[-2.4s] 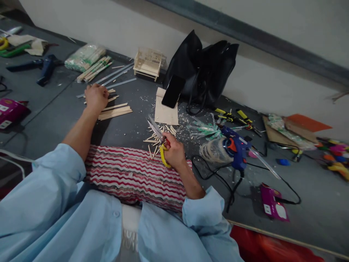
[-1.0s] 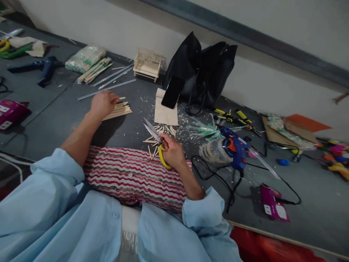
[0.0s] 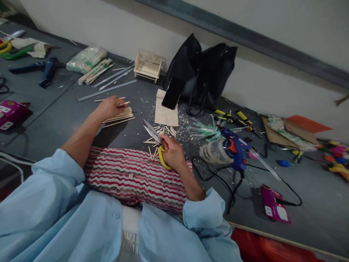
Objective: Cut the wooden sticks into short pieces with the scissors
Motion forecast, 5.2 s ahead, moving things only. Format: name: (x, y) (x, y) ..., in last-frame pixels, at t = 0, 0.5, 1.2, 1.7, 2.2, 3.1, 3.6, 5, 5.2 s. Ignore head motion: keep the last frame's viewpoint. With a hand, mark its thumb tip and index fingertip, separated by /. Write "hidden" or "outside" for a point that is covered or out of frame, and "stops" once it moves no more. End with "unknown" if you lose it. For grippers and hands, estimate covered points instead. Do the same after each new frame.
small bunch of wooden sticks: hidden (123, 105) (108, 77) (136, 110) (139, 113) (136, 110) (137, 111) (150, 127) (150, 126)
left hand: (124, 109)/(124, 108) (124, 110)/(123, 111) (114, 82)/(116, 82) (141, 102)/(141, 110) (146, 109)/(145, 113) (140, 105)/(140, 114) (142, 107)/(141, 115) (154, 127)/(151, 129) (153, 127)/(151, 129)
right hand: (162, 149)/(157, 137) (162, 149)/(157, 137) (163, 149)/(157, 137) (163, 148)/(158, 137) (163, 148)/(158, 137) (163, 148)/(158, 136) (163, 147)/(159, 135) (158, 143)/(162, 128) (158, 143)/(162, 128)

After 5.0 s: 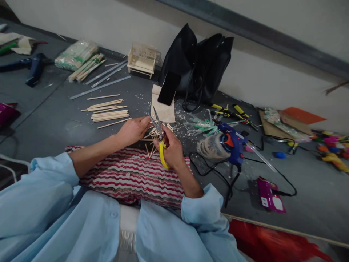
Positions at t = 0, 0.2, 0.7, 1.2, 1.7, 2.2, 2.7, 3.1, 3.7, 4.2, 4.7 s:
yellow and red handled scissors: (161, 137) (162, 137) (162, 136) (162, 136) (161, 137) (162, 136) (169, 135) (166, 135) (160, 139) stops
left hand: (150, 124)/(147, 126) (149, 124)/(147, 126) (148, 124)/(146, 126) (148, 124)/(146, 125) (148, 124)/(147, 124) (150, 126)/(147, 126) (152, 122)/(149, 124) (153, 119)/(149, 126) (153, 130)/(151, 134) (153, 131)/(150, 135) (152, 129)/(150, 132)
right hand: (155, 140)/(158, 125) (155, 140)/(158, 125) (155, 139)/(159, 124) (155, 139)/(159, 124) (155, 139)/(159, 124) (161, 143)/(159, 128) (166, 141)/(163, 130) (162, 141)/(161, 130) (159, 144)/(157, 129) (161, 145)/(157, 129) (163, 143)/(159, 131)

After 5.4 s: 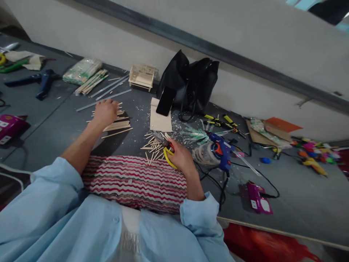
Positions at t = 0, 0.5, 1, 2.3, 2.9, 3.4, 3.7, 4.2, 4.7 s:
small bunch of wooden sticks: (112, 103) (153, 97) (158, 101) (158, 148) (157, 149) stops
left hand: (118, 107)/(118, 106) (153, 99)/(154, 104) (159, 101)/(160, 105) (161, 149)/(161, 155) (159, 149)/(163, 153) (157, 151)/(162, 152) stops
right hand: (167, 152)/(168, 140) (170, 116)/(173, 108) (169, 114)/(171, 105) (170, 124)/(163, 114) (175, 113)/(172, 101) (171, 123)/(164, 115) (173, 115)/(169, 103) (174, 116)/(169, 105) (172, 117)/(167, 106)

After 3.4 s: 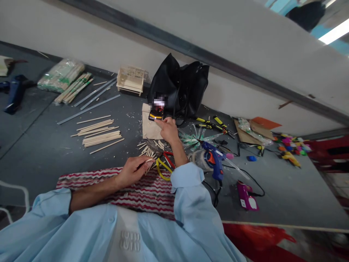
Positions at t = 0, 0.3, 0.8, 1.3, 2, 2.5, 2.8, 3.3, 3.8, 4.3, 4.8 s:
small bunch of wooden sticks: (148, 161) (148, 162) (147, 161) (148, 161) (148, 160) (148, 159) (148, 158) (148, 158) (147, 160) (142, 151) (142, 148)
left hand: (150, 163)/(155, 162) (150, 163)/(155, 163) (150, 163)/(154, 162) (150, 162)/(154, 162) (150, 162)/(154, 161) (150, 162)/(154, 162) (149, 160)/(153, 160) (149, 160)/(154, 160) (148, 162)/(153, 160) (144, 154)/(149, 150) (144, 151)/(148, 149)
right hand: (163, 128)/(155, 120) (165, 120)/(160, 107) (166, 121)/(160, 109) (164, 122)/(158, 110) (164, 122)/(157, 111) (164, 122)/(158, 111) (164, 123)/(159, 113) (163, 121)/(159, 110) (162, 125)/(158, 115) (163, 145)/(160, 136) (165, 141)/(165, 128)

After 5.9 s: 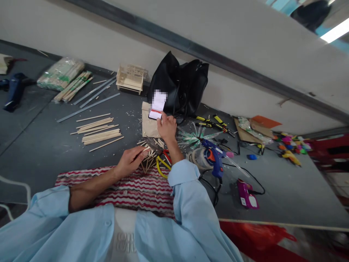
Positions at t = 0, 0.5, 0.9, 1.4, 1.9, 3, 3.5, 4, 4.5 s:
right hand: (159, 119)/(162, 111) (161, 118)/(164, 111) (162, 115)/(165, 108) (166, 108)/(167, 102) (169, 108)/(167, 101) (167, 108)/(165, 103) (167, 109)/(164, 105) (168, 110)/(164, 105) (168, 108)/(165, 100)

